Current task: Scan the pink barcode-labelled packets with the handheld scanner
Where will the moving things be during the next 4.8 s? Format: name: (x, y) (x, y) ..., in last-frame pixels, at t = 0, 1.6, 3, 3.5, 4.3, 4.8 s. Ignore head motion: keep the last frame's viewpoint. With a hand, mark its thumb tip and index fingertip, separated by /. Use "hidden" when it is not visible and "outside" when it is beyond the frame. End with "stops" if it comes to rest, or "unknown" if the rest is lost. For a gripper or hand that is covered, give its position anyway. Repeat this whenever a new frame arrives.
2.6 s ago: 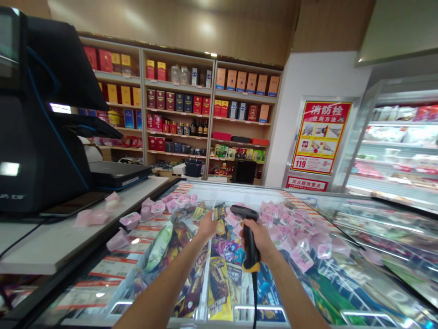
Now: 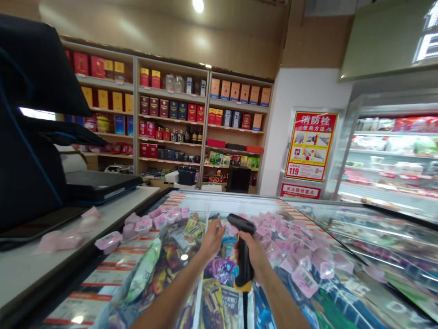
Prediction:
black and yellow handheld barcode scanner: (243, 245) (143, 249) (150, 283) (168, 285) (135, 269) (145, 282)
pink barcode-labelled packet: hidden hidden (212, 223) (215, 234) hidden hidden
pink barcode-labelled packet: hidden hidden hidden (153, 260) (153, 264) (195, 245)
left hand: (223, 228)/(224, 227) (147, 241)/(153, 235) (154, 287)/(159, 296) (178, 285)/(173, 301) (147, 258)/(144, 270) (158, 280)/(154, 300)

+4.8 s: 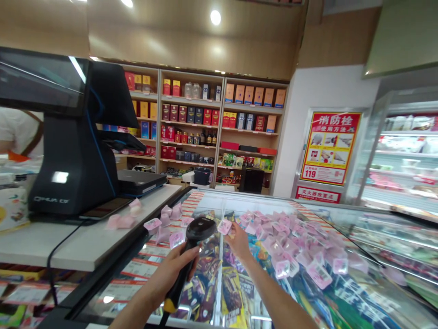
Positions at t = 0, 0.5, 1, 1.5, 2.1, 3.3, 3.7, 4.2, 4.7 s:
black and yellow handheld barcode scanner: (192, 249) (205, 252) (194, 251) (153, 262) (149, 267) (168, 244) (142, 251) (142, 255) (184, 258)
pink barcode-labelled packet: (224, 227) (242, 226) (252, 228) hidden hidden hidden hidden hidden hidden
pink barcode-labelled packet: (178, 261) (178, 261) (178, 261) (178, 261) (213, 237) (240, 229) hidden hidden hidden
pink barcode-labelled packet: (188, 221) (188, 221) (188, 221) (188, 221) (188, 221) (188, 221) (188, 221) (191, 220) (219, 223)
left hand: (201, 248)/(198, 261) (212, 253)/(208, 270) (201, 251)/(198, 268) (163, 258)/(162, 269) (155, 267)/(155, 276) (179, 240)/(177, 248) (154, 249)/(152, 258) (151, 253)/(152, 261) (192, 262)/(185, 276)
right hand: (225, 234)/(225, 224) (241, 235)/(241, 224) (252, 235)/(254, 227) (209, 251)/(206, 235) (217, 243)/(216, 235) (242, 236)/(243, 221) (198, 232)/(200, 220) (192, 228)/(197, 222) (219, 229)/(222, 223)

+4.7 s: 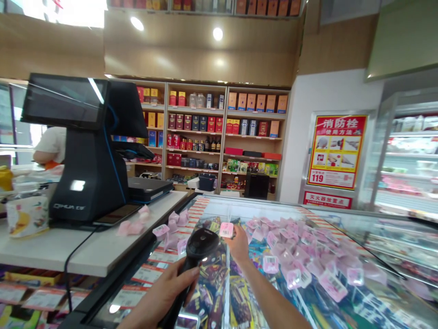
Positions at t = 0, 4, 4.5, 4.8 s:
black and yellow handheld barcode scanner: (194, 263) hidden (222, 262) (226, 261)
pink barcode-labelled packet: hidden (220, 219) (246, 235) (247, 235)
right hand: (226, 235)/(229, 229) (222, 219)/(219, 215) (252, 230)/(251, 229) (253, 230)/(250, 229)

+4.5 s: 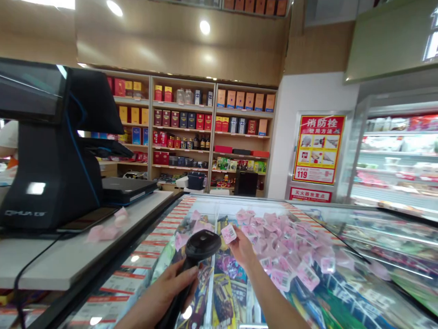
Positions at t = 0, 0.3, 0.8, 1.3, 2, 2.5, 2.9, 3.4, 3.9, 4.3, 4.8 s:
black and yellow handheld barcode scanner: (194, 265) (200, 263) (181, 247) (174, 249) (192, 261) (182, 248) (166, 251) (156, 259) (170, 256) (189, 257) (188, 261)
pink barcode-labelled packet: (229, 234) (229, 234) (242, 230) hidden hidden hidden hidden hidden hidden hidden hidden
pink barcode-labelled packet: hidden hidden (205, 242) (207, 243) (228, 229) (237, 228) (243, 228) hidden hidden hidden hidden
pink barcode-labelled packet: hidden hidden hidden hidden hidden hidden (200, 231) (198, 229) (210, 233) (229, 225) (230, 224)
left hand: (200, 267)/(197, 281) (206, 265)/(204, 276) (191, 243)/(187, 258) (184, 243)/(181, 259) (201, 264)/(199, 275) (191, 249)/(187, 266) (174, 250)/(173, 263) (163, 257)/(158, 273) (177, 256)/(174, 275) (196, 258)/(194, 271) (194, 262)/(191, 274)
right hand: (234, 228)/(234, 227) (235, 228)/(232, 227) (242, 240)/(237, 233) (216, 240)/(210, 239) (235, 230)/(234, 233) unknown

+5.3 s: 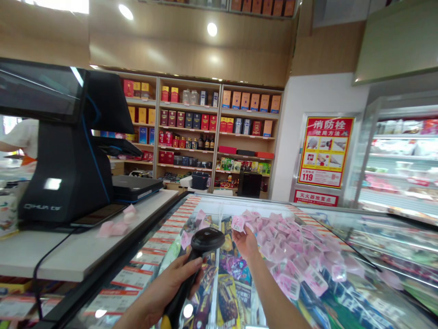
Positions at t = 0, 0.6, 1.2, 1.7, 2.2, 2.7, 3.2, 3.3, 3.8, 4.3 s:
black and yellow handheld barcode scanner: (197, 260) (173, 258) (173, 259) (196, 259) (193, 254) (170, 250) (167, 251) (171, 253) (185, 255) (161, 254)
pink barcode-labelled packet: (238, 223) (245, 231) hidden hidden hidden hidden hidden hidden hidden hidden
pink barcode-labelled packet: (202, 246) (202, 246) (210, 237) (230, 230) (231, 230) hidden hidden hidden hidden hidden
pink barcode-labelled packet: hidden (204, 226) (204, 226) (204, 226) (204, 226) (204, 226) (207, 228) (216, 227) (220, 231) (233, 232)
left hand: (202, 259)/(201, 269) (180, 255)/(176, 271) (181, 257)/(175, 276) (202, 262)/(200, 271) (199, 254)/(196, 268) (179, 246)/(175, 261) (177, 247)/(175, 258) (180, 249)/(177, 262) (194, 254)/(190, 272) (171, 251)/(169, 260)
right hand: (243, 223)/(240, 225) (243, 234)/(244, 226) (211, 244)/(216, 228) (229, 235)/(235, 221) (232, 236)/(237, 221) (218, 232)/(217, 221) (213, 233)/(210, 220) (219, 233)/(219, 217) (224, 236)/(226, 218) (236, 239)/(234, 229)

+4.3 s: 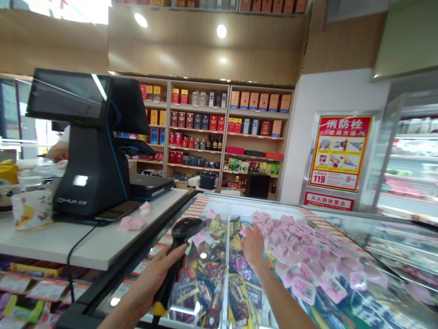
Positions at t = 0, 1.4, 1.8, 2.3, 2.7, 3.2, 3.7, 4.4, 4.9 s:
black and yellow handheld barcode scanner: (179, 249) (180, 251) (187, 251) (193, 249) (193, 247) (182, 244) (177, 242) (204, 251) (229, 245)
pink barcode-labelled packet: (244, 231) (253, 247) (253, 247) (253, 247) hidden hidden hidden hidden hidden
pink barcode-labelled packet: (200, 239) (219, 227) (227, 226) (229, 227) (246, 229) hidden hidden hidden hidden
pink barcode-labelled packet: (211, 215) (211, 215) (211, 215) (211, 215) (211, 215) (211, 215) (211, 216) (236, 234) hidden
left hand: (189, 246)/(187, 255) (187, 255)/(180, 272) (193, 254)/(191, 266) (201, 252)/(196, 269) (200, 249)/(198, 263) (188, 246)/(185, 259) (182, 242)/(185, 251) (213, 251)/(211, 268) (235, 236)/(238, 245)
right hand: (247, 239)/(245, 229) (222, 233)/(222, 223) (228, 233)/(229, 224) (230, 234)/(230, 225) (249, 234)/(246, 229) (230, 219)/(227, 211) (215, 219)/(214, 216) (239, 241)/(237, 231) (248, 235)/(240, 234)

